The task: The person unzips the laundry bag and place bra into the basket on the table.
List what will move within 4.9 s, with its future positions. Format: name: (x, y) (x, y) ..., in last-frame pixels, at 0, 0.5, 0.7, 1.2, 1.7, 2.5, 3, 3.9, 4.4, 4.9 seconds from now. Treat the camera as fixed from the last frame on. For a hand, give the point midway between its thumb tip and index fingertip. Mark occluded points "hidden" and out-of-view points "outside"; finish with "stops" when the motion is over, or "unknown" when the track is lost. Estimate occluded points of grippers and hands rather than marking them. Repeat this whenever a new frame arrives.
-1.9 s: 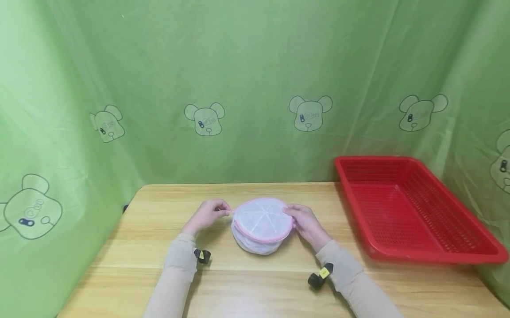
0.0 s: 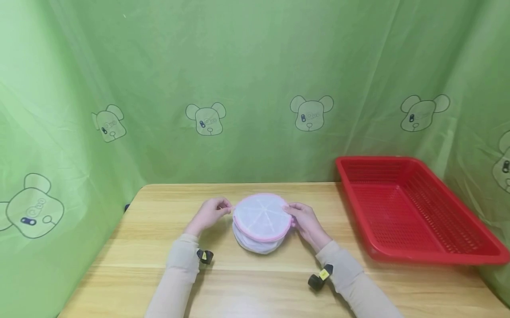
left hand: (244, 209) (244, 211) (245, 211) (251, 202) (263, 209) (270, 229) (269, 230) (270, 231) (273, 229) (278, 227)
right hand: (296, 207) (293, 208) (292, 208) (295, 204) (300, 205) (300, 216) (300, 219) (298, 223) stops

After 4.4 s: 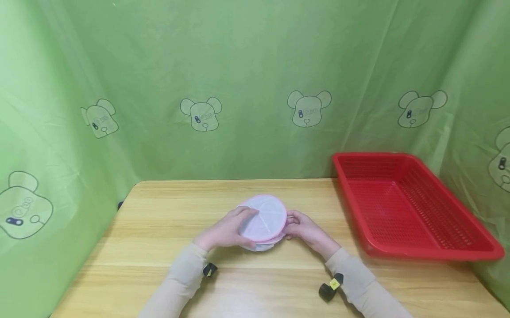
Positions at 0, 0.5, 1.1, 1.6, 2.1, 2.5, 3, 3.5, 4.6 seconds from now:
left hand: (270, 227) (275, 225) (280, 223) (281, 223) (282, 223) (276, 219) (270, 211) (261, 205) (245, 188)

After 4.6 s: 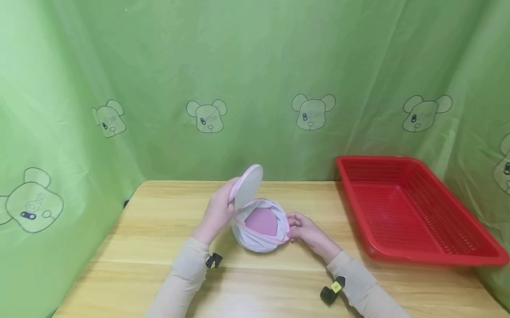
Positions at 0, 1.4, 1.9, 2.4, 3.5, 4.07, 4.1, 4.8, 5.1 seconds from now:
white mesh laundry bag with pink trim: (258, 221) (252, 221) (251, 223) (250, 224) stops
left hand: (248, 188) (214, 186) (201, 189) (196, 191) (195, 202) (198, 213) (198, 214) (194, 218) (192, 219)

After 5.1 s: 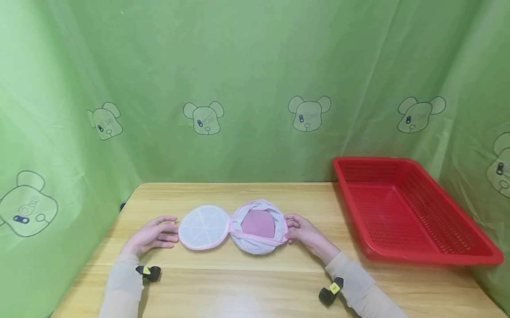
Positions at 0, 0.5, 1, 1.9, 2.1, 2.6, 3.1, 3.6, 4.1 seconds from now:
left hand: (189, 221) (188, 217) (207, 212) (239, 219) (244, 225) (246, 231) stops
right hand: (296, 226) (296, 227) (296, 227) (296, 226) (296, 227) (295, 227) (295, 227) (295, 223) (293, 203)

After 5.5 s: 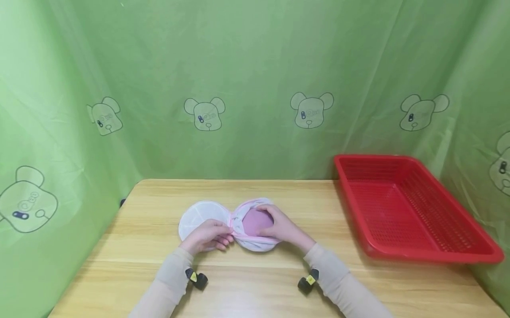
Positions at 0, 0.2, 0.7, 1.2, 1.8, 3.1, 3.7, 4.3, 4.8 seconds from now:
pink bra with black straps: (257, 223) (257, 223) (258, 223) (258, 219) (260, 212) (262, 194) (267, 185) (278, 175) (285, 168)
right hand: (268, 219) (269, 220) (269, 221) (274, 218) (279, 211) (278, 195) (284, 186) (294, 176) (303, 169)

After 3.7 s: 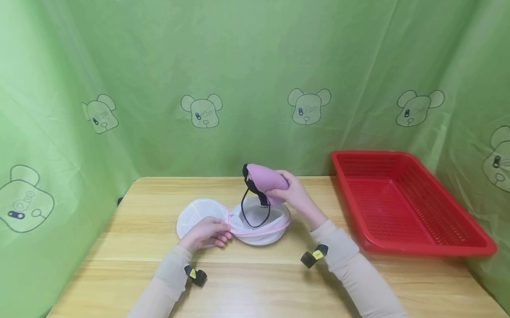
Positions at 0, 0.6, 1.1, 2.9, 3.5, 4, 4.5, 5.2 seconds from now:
pink bra with black straps: (265, 182) (276, 172) (283, 165) (337, 147) (357, 144) (374, 142) (381, 147) (381, 156)
right hand: (282, 183) (292, 173) (301, 166) (351, 146) (370, 145) (385, 144) (393, 149) (393, 160)

